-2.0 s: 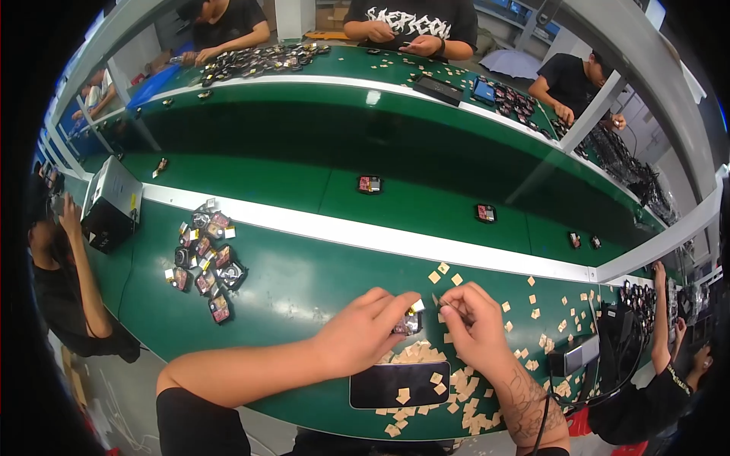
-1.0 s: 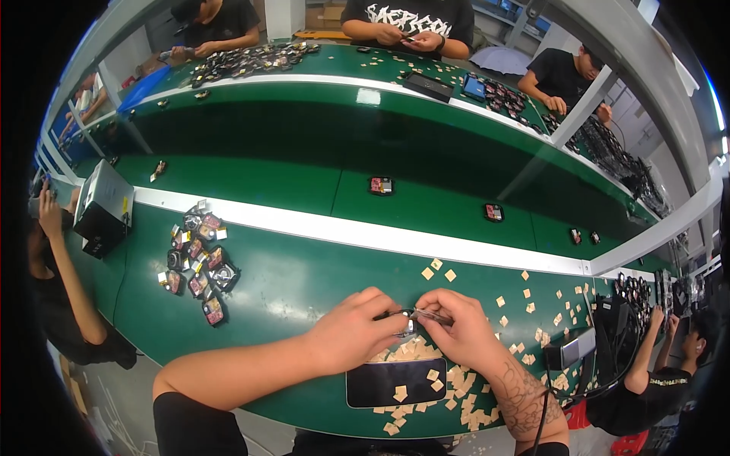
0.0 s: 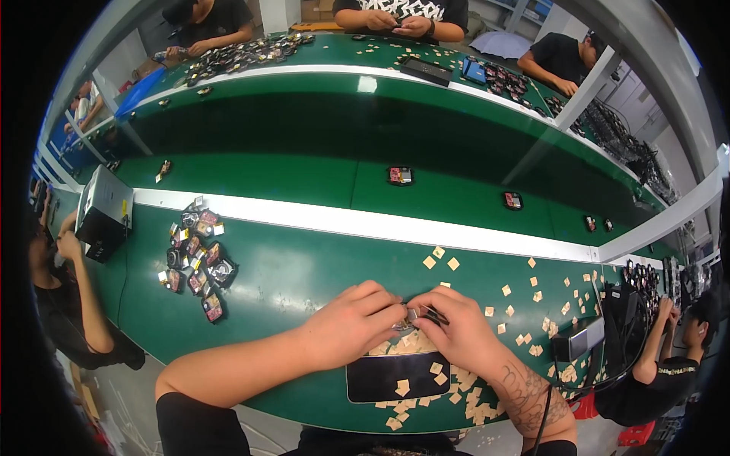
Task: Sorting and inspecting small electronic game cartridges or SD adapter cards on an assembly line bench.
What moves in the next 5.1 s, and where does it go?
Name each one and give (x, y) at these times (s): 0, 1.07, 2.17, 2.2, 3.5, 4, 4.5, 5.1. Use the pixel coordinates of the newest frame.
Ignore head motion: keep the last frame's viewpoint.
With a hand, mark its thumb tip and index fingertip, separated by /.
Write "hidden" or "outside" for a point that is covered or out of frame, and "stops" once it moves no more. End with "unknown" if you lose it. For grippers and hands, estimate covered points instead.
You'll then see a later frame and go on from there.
metal tweezers: (433, 315) (433, 319) (459, 290) (457, 290) hidden hidden (441, 304) (450, 308)
small black electronic module: (406, 318) (401, 320) (367, 184) (352, 176) (346, 168) stops
small black electronic module: hidden hidden hidden hidden (401, 298) (411, 306) (411, 309) (414, 314)
left hand: (393, 336)/(401, 318) (394, 335)/(402, 314) (363, 194)/(358, 185) (349, 180)/(344, 171) (397, 319)/(409, 277) (397, 324)/(407, 296) (401, 328)/(413, 296) (402, 331)/(407, 317)
right hand: (416, 321)/(413, 307) (414, 323)/(414, 309) (433, 291)/(436, 282) (438, 289)/(437, 286) (432, 295)/(431, 292) (442, 327)/(436, 315) (434, 303)/(427, 288) (435, 317)/(427, 303)

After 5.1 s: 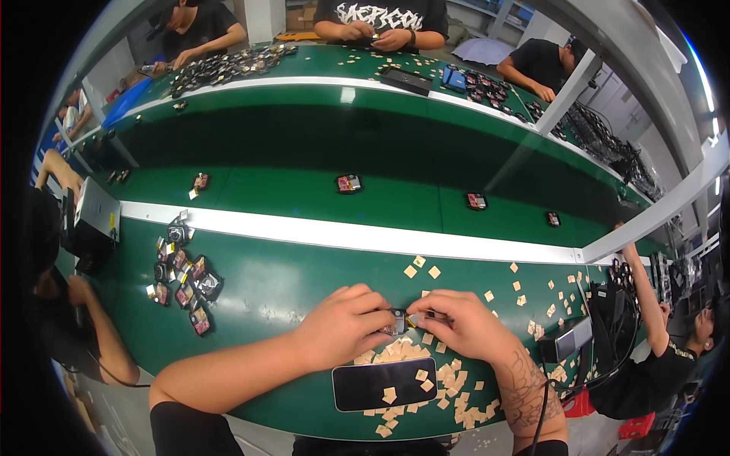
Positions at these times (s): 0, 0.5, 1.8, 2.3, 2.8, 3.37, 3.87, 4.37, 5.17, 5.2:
metal tweezers: (433, 316) (425, 324) (421, 324) (420, 325) (416, 320) (420, 334) (420, 332) (419, 320) hidden hidden
small black electronic module: (398, 323) (396, 326) (388, 322) (389, 324) (390, 323) (394, 322) (395, 320) (394, 317) (363, 200) (363, 199)
left hand: (387, 340)/(391, 325) (389, 338)/(392, 321) (384, 337)/(389, 310) (387, 341)/(389, 311) (390, 340)/(387, 310) (393, 340)/(389, 312) (389, 337)/(388, 316) (384, 331)/(383, 311) (351, 202)/(345, 179) (345, 201)/(340, 174)
right hand: (419, 325)/(411, 311) (407, 326)/(403, 313) (404, 327)/(406, 313) (405, 326)/(403, 313) (402, 321)/(401, 312) (408, 334)/(404, 323) (407, 334)/(402, 318) (404, 324)/(399, 303) (437, 283)/(437, 276) (438, 283)/(437, 278)

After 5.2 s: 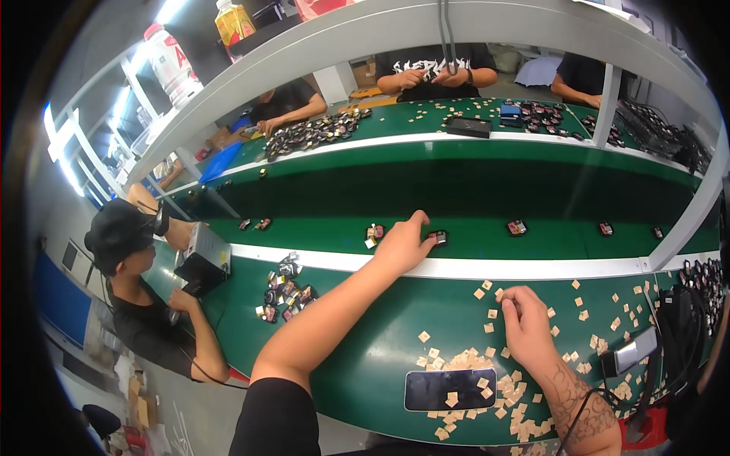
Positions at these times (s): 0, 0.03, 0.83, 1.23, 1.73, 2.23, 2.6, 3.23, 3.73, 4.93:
metal tweezers: hidden hidden hidden (467, 316) (485, 306) (479, 319) (490, 315) (474, 321) (475, 326) (481, 314)
small black electronic module: (437, 237) (438, 236) (541, 236) stops
small black electronic module: (375, 233) (375, 233) (434, 308) (444, 304) (444, 309) (448, 315) (451, 316) (442, 312) (438, 314) (441, 306)
left hand: (431, 241)/(424, 222) (426, 240)/(420, 218) (435, 331)/(445, 292) (439, 332)/(456, 291) (445, 335)/(455, 293) (442, 339)/(454, 316) (449, 341)/(457, 327) (445, 340)/(452, 321) stops
right hand: (502, 303)/(502, 297) (503, 302)/(503, 298) (496, 287)/(486, 280) (482, 323)/(471, 311) (481, 314)/(472, 300) (474, 324)/(466, 315) (480, 326)/(473, 315) (463, 327)/(461, 314) (463, 328)/(461, 318) (463, 329)/(462, 311)

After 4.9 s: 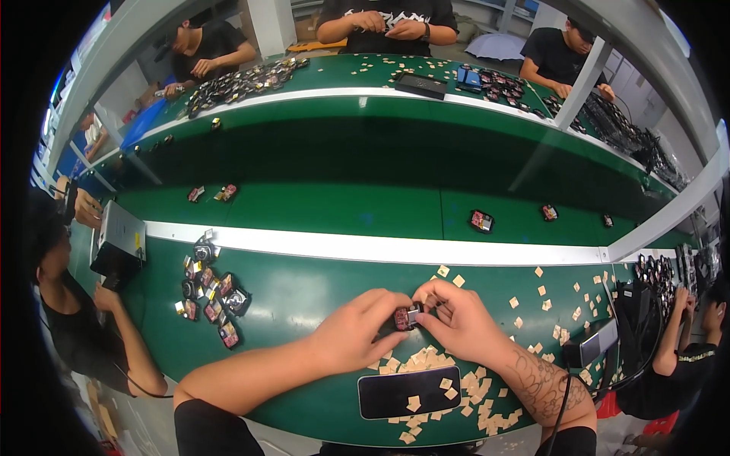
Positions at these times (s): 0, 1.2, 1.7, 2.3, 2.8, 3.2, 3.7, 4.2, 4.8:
metal tweezers: (438, 306) hidden hidden hidden (417, 315) (414, 311) hidden hidden (432, 312)
small black electronic module: (407, 317) (417, 310) (381, 214) stops
small black electronic module: (228, 192) (228, 192) (294, 242) (414, 319) (367, 312) (369, 315) (382, 320) (465, 335) (395, 321)
left hand: (403, 334)/(407, 310) (411, 300)/(408, 292) (289, 194)/(283, 164) (395, 324)/(419, 302) (392, 326)/(413, 287) (393, 327)/(409, 287) (399, 333)/(407, 303) (391, 325)/(405, 318) (399, 334)/(401, 317)
right hand: (417, 322)/(415, 302) (422, 302)/(424, 290) (443, 281)/(438, 279) (443, 284)/(433, 273) (431, 322)/(424, 314) (429, 318)/(425, 310) (427, 327)/(414, 312) (411, 317)/(410, 306) (418, 318)/(415, 304)

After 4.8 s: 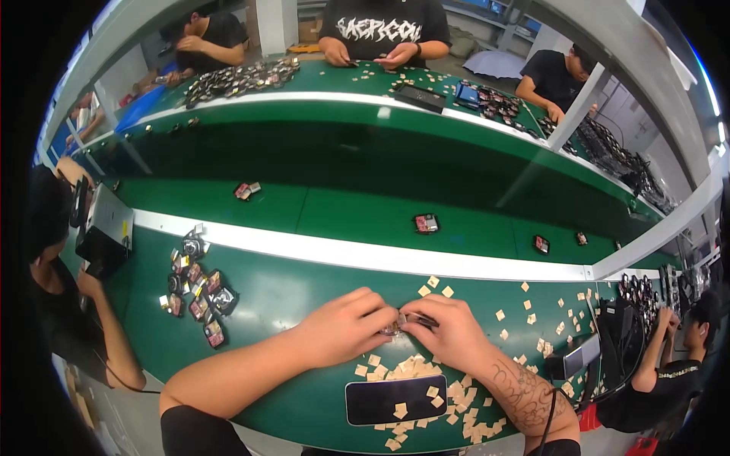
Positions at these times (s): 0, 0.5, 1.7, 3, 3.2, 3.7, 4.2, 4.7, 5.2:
metal tweezers: (422, 320) (420, 321) hidden (410, 319) (416, 319) (429, 319) (441, 319) (421, 329) (442, 322)
small black electronic module: (395, 325) (403, 322) (456, 274) (402, 221) stops
small black electronic module: (245, 190) (245, 190) (245, 190) (414, 321) (394, 317) (383, 323) (389, 325) (394, 330) (397, 328)
left hand: (388, 341)/(392, 323) (390, 342)/(394, 320) (374, 259)/(375, 243) (389, 330)/(388, 297) (384, 334)/(393, 301) (388, 336)/(397, 303) (390, 339)/(397, 312) (389, 343)/(395, 324) (390, 348)/(393, 335)
right hand: (408, 325)/(406, 311) (404, 326)/(401, 311) (408, 284)/(416, 265) (415, 323)/(413, 315) (418, 334)/(415, 325) (421, 321)/(418, 315) (420, 328)/(419, 315) (420, 327)/(407, 316) (424, 329)/(414, 318)

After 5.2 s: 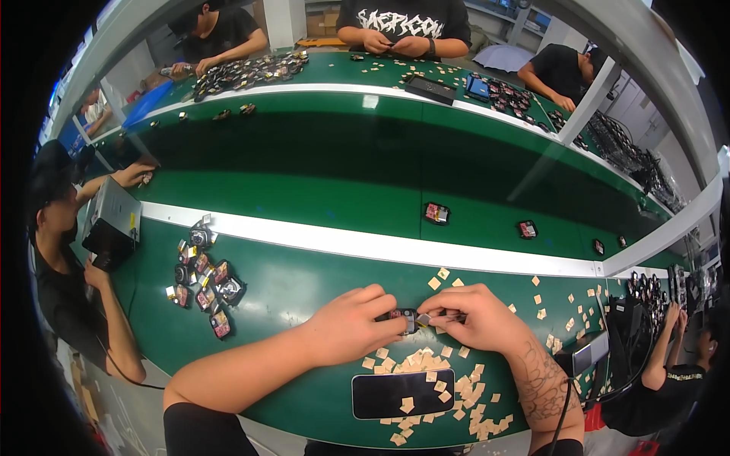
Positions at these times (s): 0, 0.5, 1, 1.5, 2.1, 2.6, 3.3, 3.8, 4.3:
metal tweezers: (449, 316) (432, 326) (435, 321) (431, 311) (445, 299) (456, 290) (435, 285) (415, 320) hidden
small black electronic module: (404, 320) (404, 325) (402, 324) (402, 320) (319, 186) (362, 187) stops
small black electronic module: hidden (200, 236) (200, 236) (200, 236) (200, 236) (206, 228) (391, 307) (400, 317) (396, 318)
left hand: (396, 341)/(399, 328) (396, 340)/(396, 324) (399, 341)/(400, 321) (393, 335)/(398, 316) (325, 187)/(321, 172) (211, 238)/(201, 214) (369, 319)/(380, 278) (393, 342)/(411, 287) (388, 335)/(406, 302)
right hand: (431, 322)/(420, 311) (420, 329)/(411, 314) (416, 327)/(413, 313) (413, 312)/(415, 303) (442, 284)/(442, 275) (439, 286)/(441, 285) (439, 289)/(430, 280) (429, 329)/(424, 318) (427, 336)/(423, 323)

